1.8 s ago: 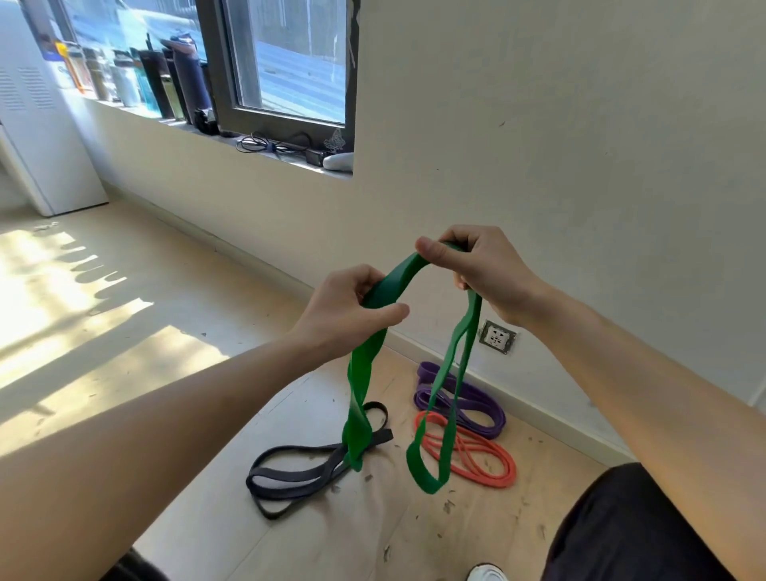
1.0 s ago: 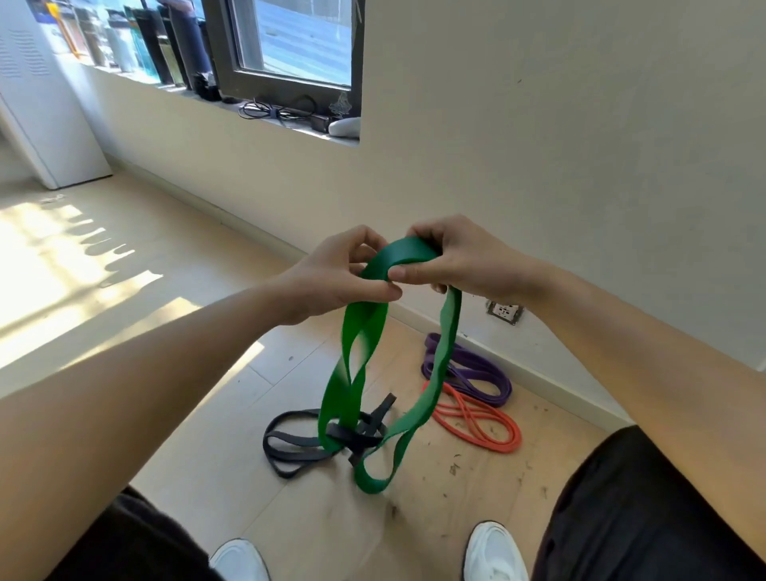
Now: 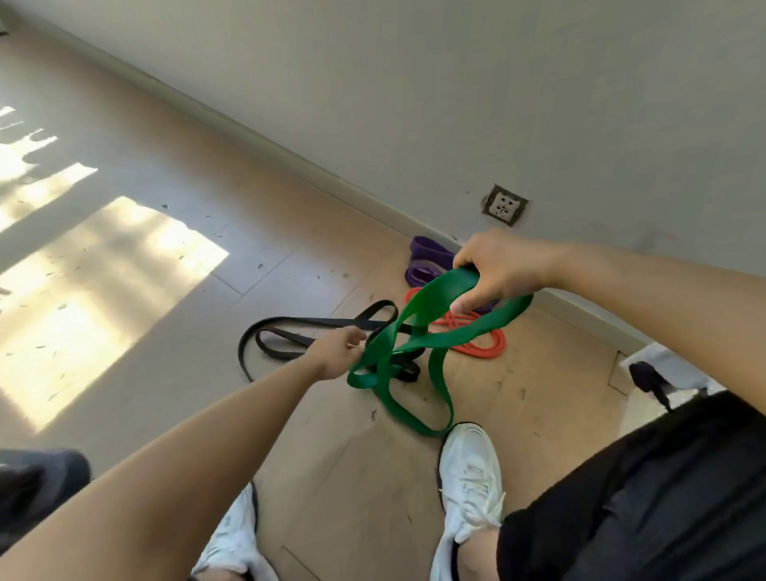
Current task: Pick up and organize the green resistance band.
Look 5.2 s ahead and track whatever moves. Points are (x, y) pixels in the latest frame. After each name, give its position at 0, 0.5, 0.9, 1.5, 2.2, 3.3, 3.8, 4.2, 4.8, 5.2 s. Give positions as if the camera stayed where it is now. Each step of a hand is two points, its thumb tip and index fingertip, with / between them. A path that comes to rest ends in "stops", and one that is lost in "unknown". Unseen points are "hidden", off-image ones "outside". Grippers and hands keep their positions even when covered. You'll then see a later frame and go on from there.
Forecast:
green resistance band: (425, 335) (462, 352) (452, 350) (427, 346) (405, 301) (388, 327) (392, 345) (394, 335) stops
black resistance band: (305, 339) (323, 342) (330, 336) (290, 325) (250, 213) (276, 357) (276, 362) (271, 340) (214, 326) (265, 360)
left hand: (363, 348)/(364, 339) (382, 379)/(378, 354) (345, 345)/(336, 358) (266, 267)/(271, 279) (179, 15)/(205, 51) (322, 333)/(320, 322) (329, 390)/(332, 378) (315, 339)/(316, 338) (202, 229)/(197, 246) (282, 315)/(275, 318)
right hand: (447, 312)/(472, 293) (483, 340)/(511, 332) (481, 349)/(505, 338) (466, 337)/(488, 323) (401, 300)/(430, 280) (396, 292)/(420, 278) (421, 328)/(431, 315) (424, 320)/(436, 308) (422, 313)/(445, 304) (411, 304)/(412, 294)

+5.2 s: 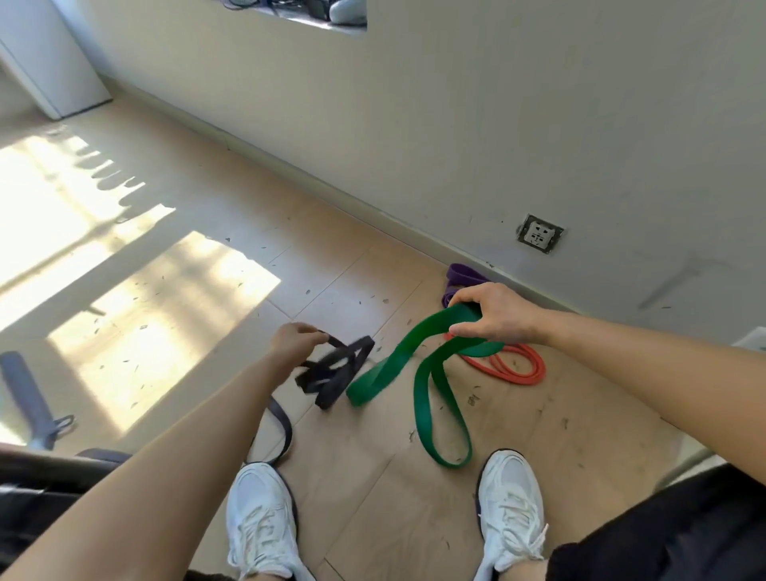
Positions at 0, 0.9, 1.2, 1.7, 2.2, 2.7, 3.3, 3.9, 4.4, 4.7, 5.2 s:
green resistance band: (431, 353) (451, 291) (456, 263) (446, 163) (443, 244) (493, 233) (507, 215) (476, 228) (483, 257) (437, 240) (449, 211)
black resistance band: (314, 377) (333, 394) stops
left hand: (329, 337)/(323, 339) (444, 256)/(433, 225) (446, 212)/(430, 197) (408, 114)/(420, 118) (428, 198)/(425, 172) (414, 276)/(432, 274) (364, 177)/(376, 197) (330, 282)/(342, 253) (445, 198)/(440, 152) (445, 198)/(444, 175) (377, 123)/(375, 114)
right hand: (447, 329)/(448, 319) (453, 196)/(447, 204) (511, 74)/(501, 114) (485, 113)/(478, 94) (451, 114)/(448, 89) (539, 67)/(536, 62) (580, 122)/(576, 128) (560, 139)/(553, 133) (455, 173)/(445, 138) (455, 198)/(451, 154) (468, 188)/(466, 167)

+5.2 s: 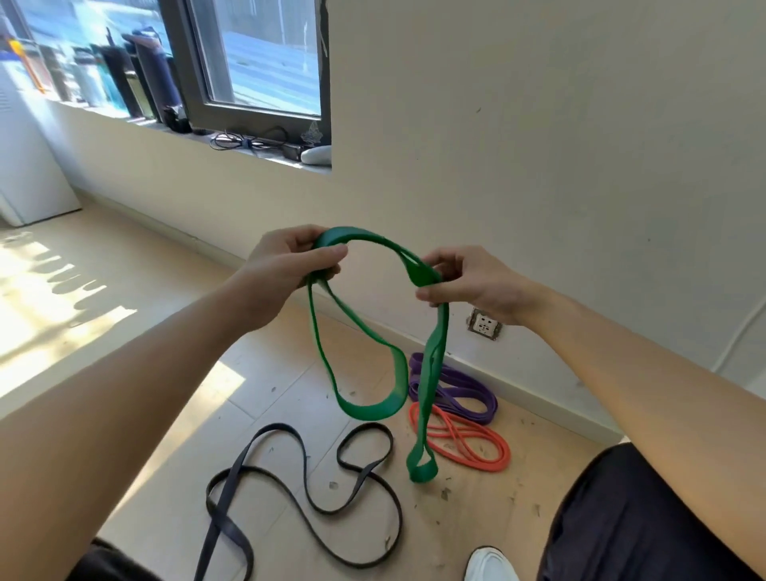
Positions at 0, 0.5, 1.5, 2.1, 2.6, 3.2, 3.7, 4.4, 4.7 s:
green resistance band: (407, 317) (380, 306) (378, 340) (395, 306) (369, 275) (385, 287) (396, 252) (391, 314) (390, 327)
left hand: (349, 257)/(346, 248) (390, 280)/(385, 258) (394, 297)/(397, 271) (415, 351)/(394, 335) (377, 298)/(370, 287) (392, 298)/(387, 286) (376, 279)/(374, 259) (388, 276)/(389, 253) (392, 295)/(382, 267)
right hand: (420, 299)/(417, 283) (396, 263)/(390, 239) (389, 247)/(385, 220) (481, 173)/(479, 162) (496, 262)/(492, 249) (386, 296)/(397, 290) (442, 250)/(437, 237) (398, 289)/(378, 234) (418, 276)/(401, 251)

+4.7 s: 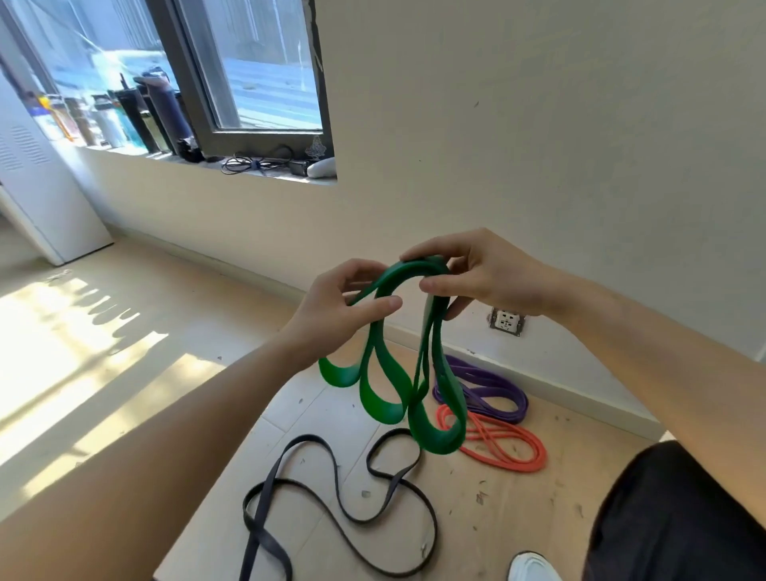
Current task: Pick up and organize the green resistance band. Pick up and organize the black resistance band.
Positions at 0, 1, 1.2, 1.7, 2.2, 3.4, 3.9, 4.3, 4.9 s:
green resistance band: (401, 335) (423, 320) (417, 311) (429, 376) (473, 453) (493, 471) (479, 474) (474, 477) (498, 483)
black resistance band: (337, 503) (337, 503) (337, 503) (337, 503) (337, 503) (337, 503) (337, 503) (335, 494) (312, 485)
left hand: (400, 302)/(389, 274) (423, 338)/(414, 301) (411, 325)/(410, 294) (426, 383)/(435, 361) (474, 461)/(479, 447) (467, 484)/(465, 456) (421, 489)/(416, 460) (376, 476)/(376, 484) (344, 358)/(347, 359)
right hand: (424, 281)/(405, 258) (484, 264)/(466, 244) (480, 280)/(472, 254) (459, 396)/(455, 353) (499, 471)/(494, 457) (530, 498)/(530, 470) (504, 515)/(512, 447) (451, 462)/(452, 427) (350, 384)/(346, 359)

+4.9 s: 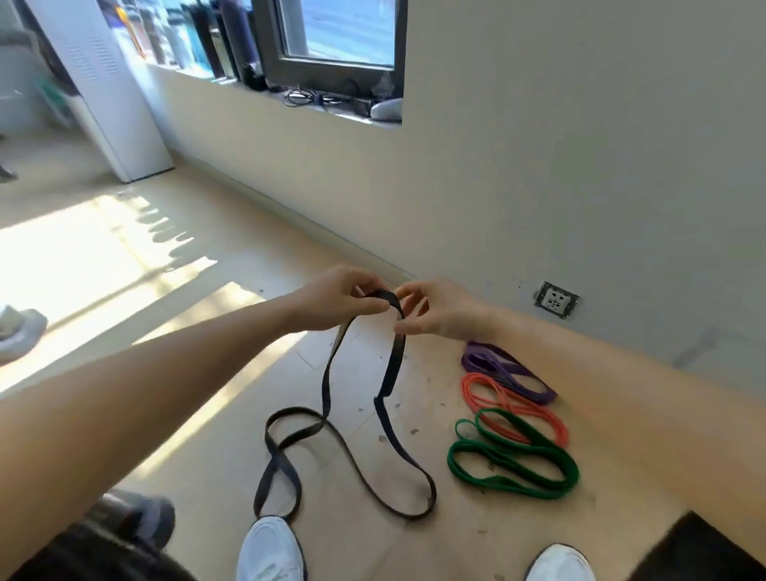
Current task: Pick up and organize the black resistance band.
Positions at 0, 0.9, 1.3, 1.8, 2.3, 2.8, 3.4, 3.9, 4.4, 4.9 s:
black resistance band: (341, 413) (433, 354) (428, 317) (384, 295) (391, 342) (371, 255) (420, 295) (430, 257) (436, 228) (447, 283)
left hand: (389, 302)/(391, 303) (446, 254)/(446, 243) (461, 273)/(458, 257) (408, 209)/(410, 200) (419, 261)/(419, 244) (379, 266)/(378, 265) (420, 210)/(426, 199) (423, 248)/(424, 241) (409, 226)/(412, 227) (447, 192)/(444, 186)
right hand: (390, 328)/(389, 304) (449, 182)/(439, 166) (519, 138)/(513, 123) (514, 225)/(515, 208) (427, 247)/(430, 253) (565, 138)/(551, 146) (449, 255)/(443, 231) (454, 199)/(444, 198) (502, 188)/(494, 188) (455, 210)/(449, 207)

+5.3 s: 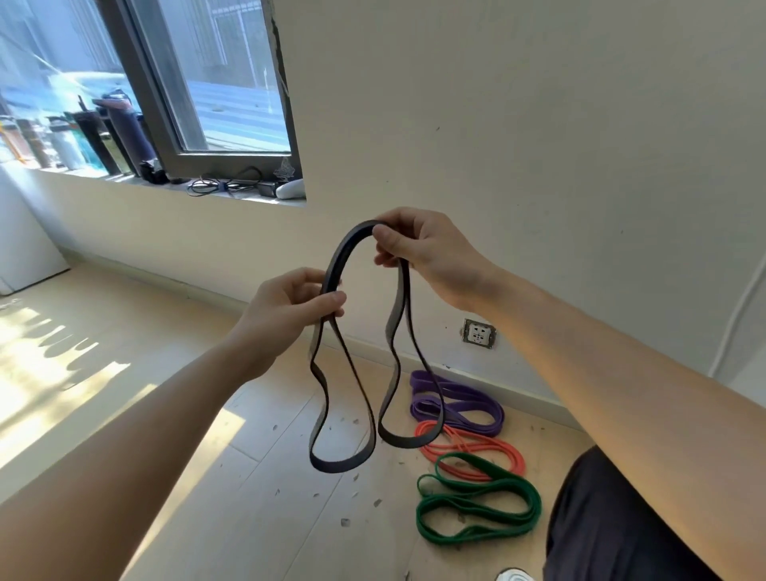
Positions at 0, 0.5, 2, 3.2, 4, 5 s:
black resistance band: (365, 311) (349, 366) (366, 341) (385, 339) (357, 321) (352, 306)
left hand: (342, 298)/(340, 287) (342, 296)/(343, 282) (380, 341)/(380, 329) (390, 322)/(401, 321) (359, 314)/(363, 291) (344, 298)/(352, 284)
right hand: (376, 235)/(368, 235) (352, 300)/(350, 288) (421, 224)/(412, 212) (449, 202)/(445, 192) (367, 324)/(377, 325) (426, 327)/(418, 323)

